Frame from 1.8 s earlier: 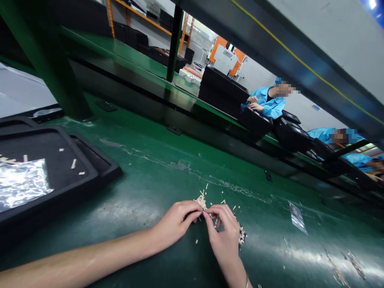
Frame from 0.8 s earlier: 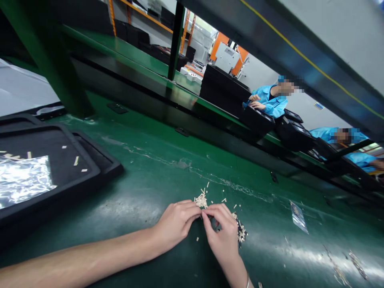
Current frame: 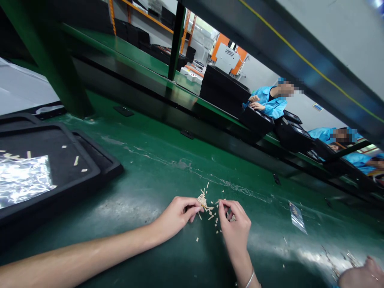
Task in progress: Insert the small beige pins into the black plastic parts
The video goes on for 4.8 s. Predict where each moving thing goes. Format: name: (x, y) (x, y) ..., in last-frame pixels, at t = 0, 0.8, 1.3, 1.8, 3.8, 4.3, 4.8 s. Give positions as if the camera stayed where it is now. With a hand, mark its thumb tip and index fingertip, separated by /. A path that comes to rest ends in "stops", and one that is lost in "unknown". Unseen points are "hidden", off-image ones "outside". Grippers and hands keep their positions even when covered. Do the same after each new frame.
black plastic part: (124, 111) (124, 111) (124, 111) (124, 111) (124, 111) (186, 141) (195, 147)
right hand: (221, 205)/(218, 205) (204, 217)/(202, 218) (213, 215)/(210, 216) (209, 215)/(205, 215) unknown

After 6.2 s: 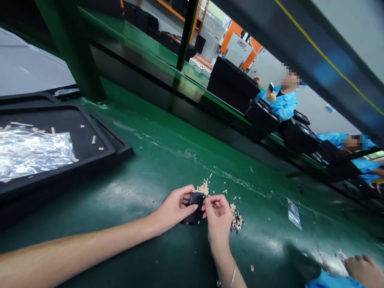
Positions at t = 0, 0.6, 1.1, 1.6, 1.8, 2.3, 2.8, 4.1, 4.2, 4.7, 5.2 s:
black plastic part: (194, 208) (194, 207) (194, 207) (195, 208) (197, 205) (196, 201) (196, 205) (211, 143) stops
left hand: (202, 208)/(195, 203) (202, 207)/(196, 201) (201, 208)/(195, 202) (202, 209)/(197, 202) (201, 209)/(200, 195) (197, 212)/(206, 190) (192, 209)/(208, 194) (206, 138)/(204, 136) (200, 141)/(198, 135) (194, 184)/(198, 187) (202, 206)/(203, 209)
right hand: (206, 199)/(207, 203) (205, 198)/(206, 201) (206, 198)/(207, 202) (205, 202)/(208, 204) (206, 202)/(209, 205) (203, 207)/(205, 207) (204, 206)/(205, 211) (229, 193)/(228, 198) (229, 197)/(227, 201) (233, 223)/(228, 223) (205, 203)/(205, 207)

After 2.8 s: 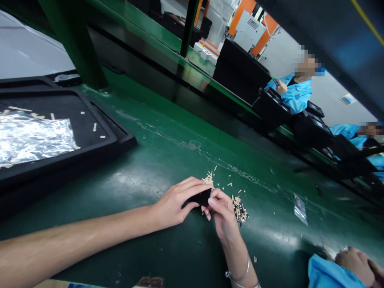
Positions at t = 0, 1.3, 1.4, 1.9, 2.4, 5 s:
black plastic part: (201, 198) (218, 134) stops
left hand: (197, 201)/(214, 187) (212, 129)/(209, 128) (206, 132)/(203, 126) (199, 176)/(203, 180) (207, 198)/(208, 201) (205, 187)/(203, 193)
right hand: (209, 199)/(210, 203) (235, 186)/(234, 192) (234, 191)/(232, 195) (238, 216)/(233, 216) (210, 195)/(210, 200) (218, 192)/(216, 191)

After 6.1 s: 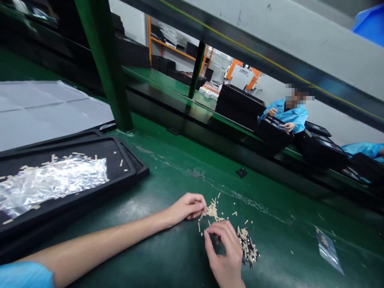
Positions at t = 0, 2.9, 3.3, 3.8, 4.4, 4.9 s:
black plastic part: (173, 131) hidden (218, 228) (213, 222) stops
right hand: (210, 234)/(207, 236) (214, 229)/(212, 231) (220, 221)/(221, 225) (219, 225)/(220, 229) (217, 224)/(219, 229) (217, 222)/(219, 227)

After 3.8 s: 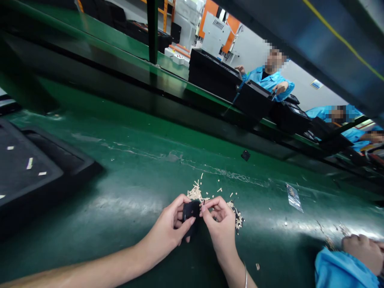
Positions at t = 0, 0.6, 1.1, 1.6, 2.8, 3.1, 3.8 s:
black plastic part: (191, 216) (189, 217) (187, 217) (186, 217) (184, 209) (185, 209) (182, 212)
left hand: (199, 217)/(193, 213) (196, 216)/(194, 212) (196, 215)/(194, 212) (196, 214)/(193, 212) (196, 217)/(200, 185) (196, 217)/(197, 185) (193, 219)/(203, 186)
right hand: (203, 207)/(204, 210) (201, 206)/(204, 210) (201, 205)/(204, 209) (201, 204)/(203, 209) (199, 209)/(201, 212) (200, 209)/(202, 211) (196, 216)/(201, 214)

